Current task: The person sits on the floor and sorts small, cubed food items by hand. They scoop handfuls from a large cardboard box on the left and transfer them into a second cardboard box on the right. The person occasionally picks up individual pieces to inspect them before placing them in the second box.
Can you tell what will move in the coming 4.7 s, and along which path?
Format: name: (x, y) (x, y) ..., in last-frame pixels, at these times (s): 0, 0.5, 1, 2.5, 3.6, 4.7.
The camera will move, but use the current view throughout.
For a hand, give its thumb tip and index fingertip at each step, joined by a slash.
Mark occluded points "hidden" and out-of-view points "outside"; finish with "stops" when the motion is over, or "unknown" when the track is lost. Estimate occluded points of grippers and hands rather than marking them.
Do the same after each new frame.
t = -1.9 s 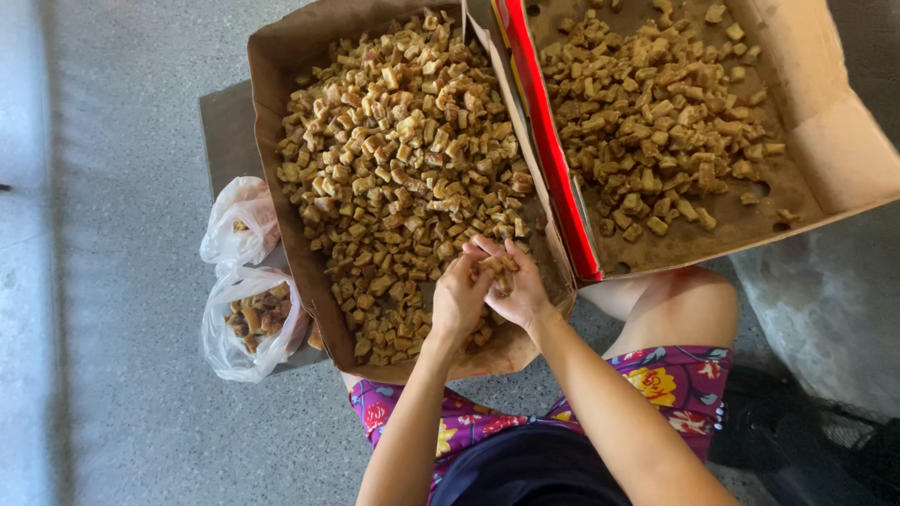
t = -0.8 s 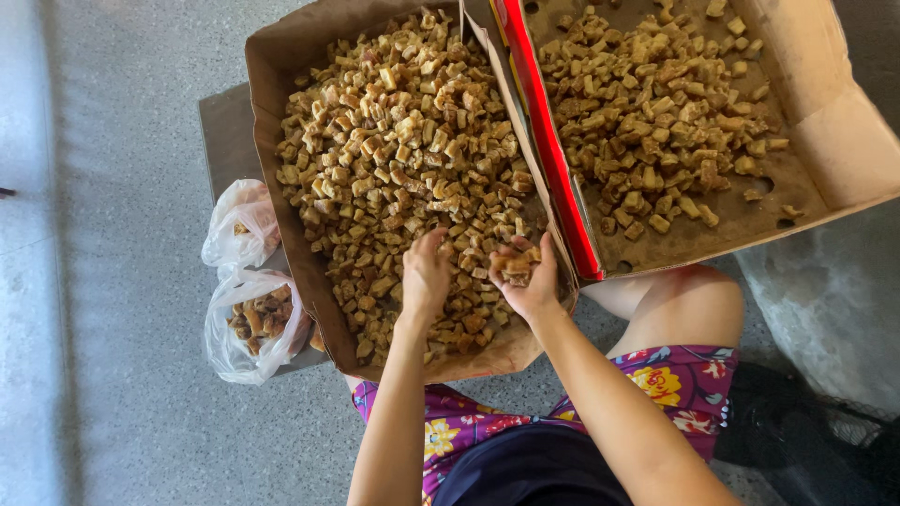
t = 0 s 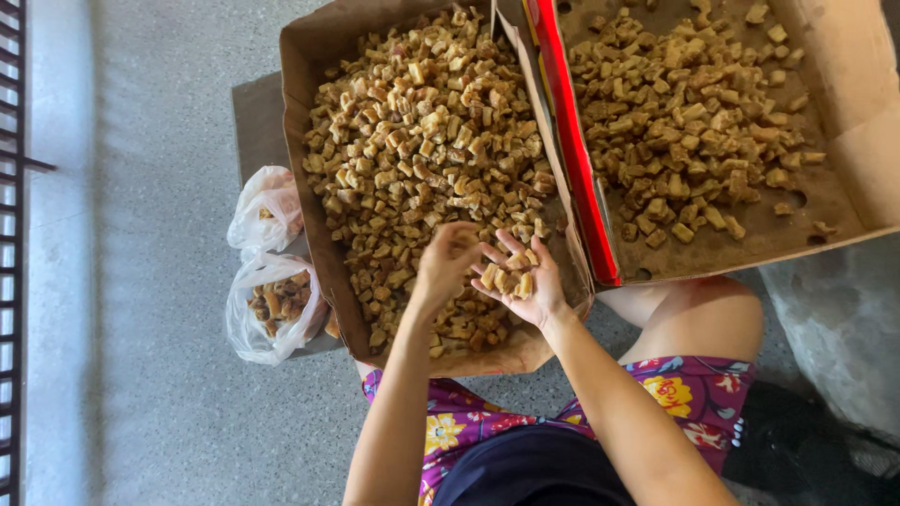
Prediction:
left hand: (481, 248)/(477, 229) (446, 278)/(432, 252) (494, 299)/(486, 274) (452, 294)/(440, 288) (414, 330)/(379, 293) (438, 237)/(460, 240)
right hand: (535, 239)/(499, 234) (538, 241)/(525, 242) (542, 235)/(519, 226) (536, 236)/(513, 227) (534, 230)/(512, 228) (506, 222)/(481, 226)

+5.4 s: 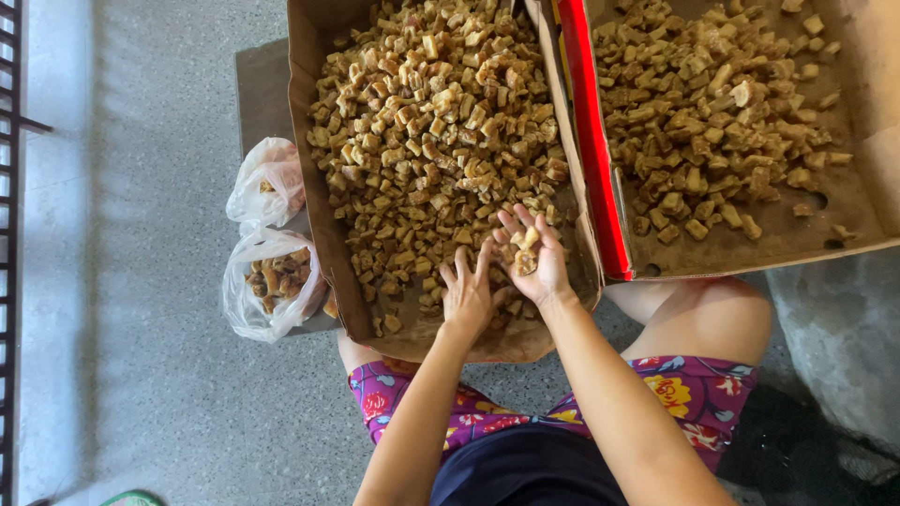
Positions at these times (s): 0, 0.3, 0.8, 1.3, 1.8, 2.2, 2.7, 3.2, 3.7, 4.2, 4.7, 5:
second handful of golden food cubes: (525, 250) (536, 244) (513, 253) (538, 246) (523, 241) (513, 249) (521, 243) (524, 241) (515, 245) (517, 249) (598, 199) (738, 91)
left hand: (506, 292)/(484, 240) (464, 281)/(452, 252) (485, 243)/(505, 228) (505, 267)/(485, 230) (454, 236)/(454, 237) (493, 217)/(496, 210) (453, 238)/(453, 219) (461, 263)/(457, 250) (475, 247)/(474, 233) (442, 269)/(439, 255) (528, 337)/(509, 272) (505, 321)/(498, 269)
right hand: (541, 216)/(517, 210) (554, 210)/(537, 210) (549, 210)/(507, 207) (553, 216)/(539, 218) (553, 212)/(521, 207) (544, 218)/(508, 211) (546, 214)/(512, 211) (557, 213)/(521, 207) (542, 215)/(512, 207) (532, 223)/(515, 220) (624, 156)/(597, 170) (812, 38)/(768, 61)

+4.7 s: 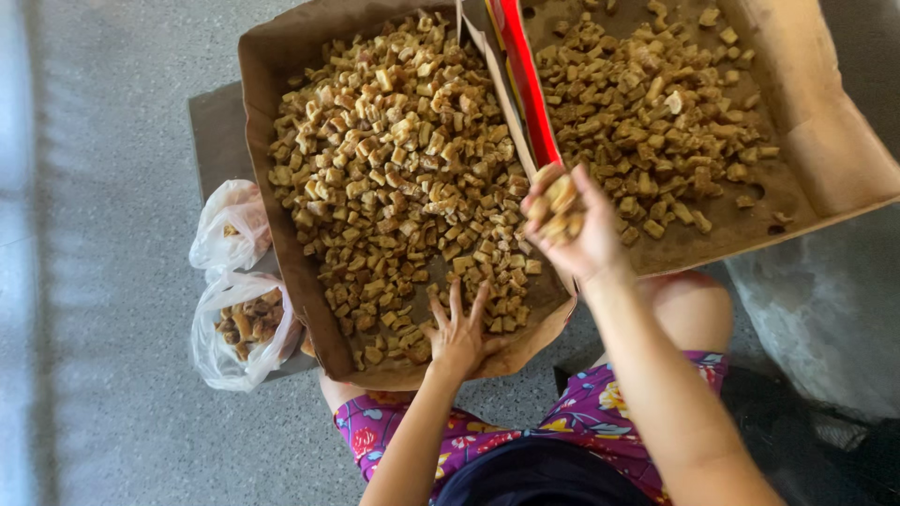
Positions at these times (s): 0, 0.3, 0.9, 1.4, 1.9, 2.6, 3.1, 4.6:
second handful of golden food cubes: (557, 208) (670, 99) hidden hidden hidden hidden hidden hidden
left hand: (510, 347)/(485, 286) (486, 334)/(474, 285) (470, 312)/(459, 280) (485, 310)/(470, 274) (462, 290)/(453, 268) (416, 277)/(388, 258) (466, 332)/(447, 299) (428, 287)/(424, 266)
right hand: (576, 167)/(553, 181) (725, 48)/(692, 70) (628, 154)/(644, 100) (597, 79)/(618, 35) (624, 128)/(621, 103) (481, 235)/(457, 237) (504, 231)/(477, 235) (493, 234)/(466, 232)

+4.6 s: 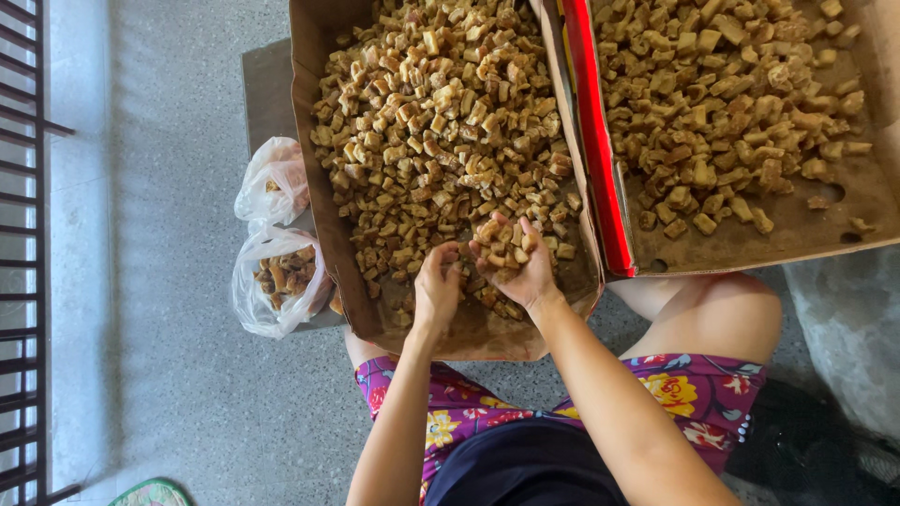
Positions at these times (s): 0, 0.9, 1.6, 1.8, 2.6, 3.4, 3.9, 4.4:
third handful of golden food cubes: (503, 246) (759, 121) hidden hidden hidden hidden hidden hidden
dark brown food piece: hidden hidden hidden hidden hidden (488, 234) (518, 220) (516, 225)
left hand: (454, 267)/(451, 245) (480, 295)/(489, 263) (481, 277)/(509, 262) (432, 251)/(420, 226) (385, 260)/(345, 232) (464, 306)/(441, 275) (460, 248)/(461, 236) (453, 240)/(449, 222)
right hand: (526, 219)/(498, 214) (808, 68)/(819, 59) (546, 229)/(534, 182) (530, 242)/(528, 185) (529, 237)/(531, 180) (485, 242)/(491, 230) (524, 233)/(519, 207) (533, 221)/(513, 217)

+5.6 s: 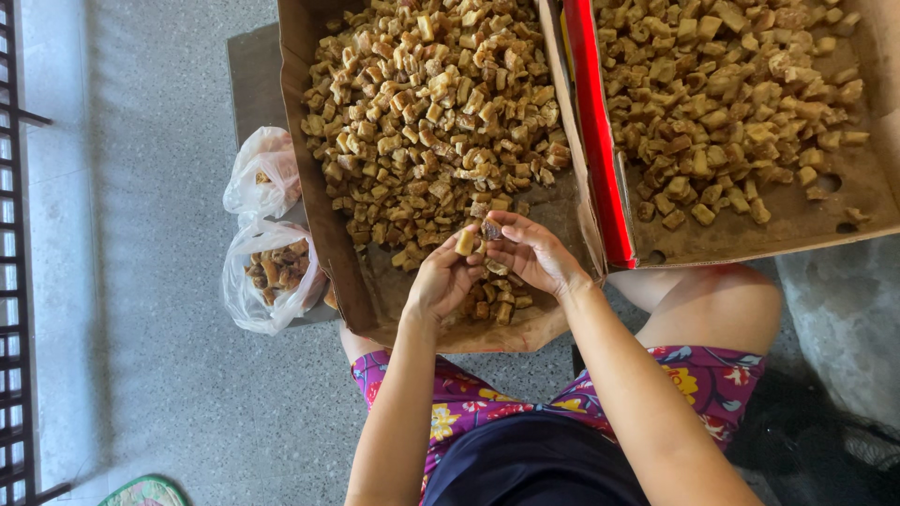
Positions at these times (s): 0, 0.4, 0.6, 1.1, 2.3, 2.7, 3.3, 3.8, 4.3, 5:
dark brown food piece: (491, 229) (493, 226) (495, 225) (498, 224) (530, 222) hidden hidden hidden hidden hidden
left hand: (461, 242)/(476, 224) (460, 235)/(466, 224) (461, 235)/(469, 224) (449, 240)/(459, 238) (265, 295)/(250, 273) (519, 287)/(498, 229) (480, 268)/(465, 237) (515, 225)/(512, 201) (452, 249)/(429, 223) (515, 227)/(509, 200)
right hand: (508, 228)/(492, 214) (508, 227)/(492, 213) (511, 225)/(493, 215) (516, 218)/(493, 217) (538, 215)/(537, 205) (558, 215)/(562, 207) (555, 206)/(546, 202) (569, 194)/(523, 195) (552, 203)/(533, 198) (560, 206)/(528, 204)

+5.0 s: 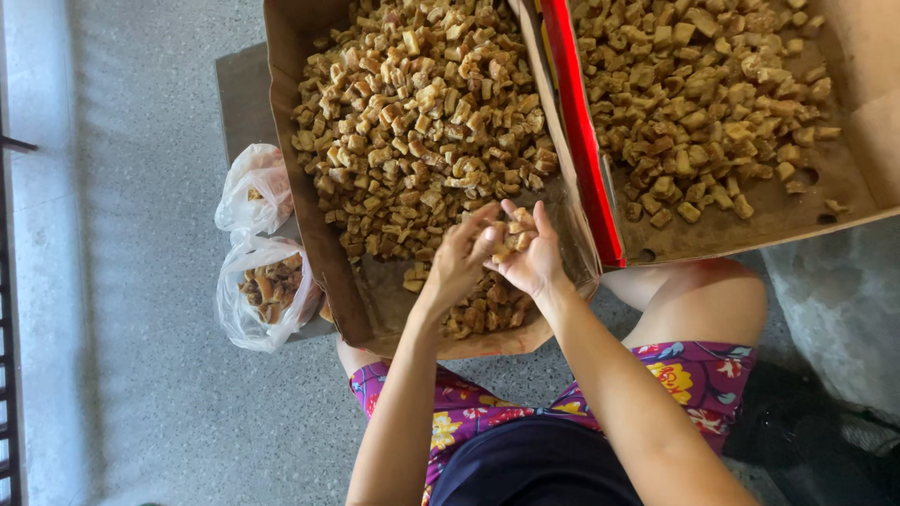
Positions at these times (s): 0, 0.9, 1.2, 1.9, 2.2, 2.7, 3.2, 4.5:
left hand: (494, 229)/(488, 204) (434, 248)/(419, 221) (450, 265)/(439, 253) (439, 237)/(437, 212) (455, 251)/(448, 235) (446, 272)/(446, 268) (493, 254)/(484, 218) (525, 301)/(492, 263)
right hand: (539, 208)/(507, 208) (552, 203)/(517, 201) (549, 204)/(509, 201) (542, 205)/(519, 201) (552, 208)/(530, 204) (552, 209)/(531, 204) (543, 209)/(512, 199) (558, 209)/(533, 204)

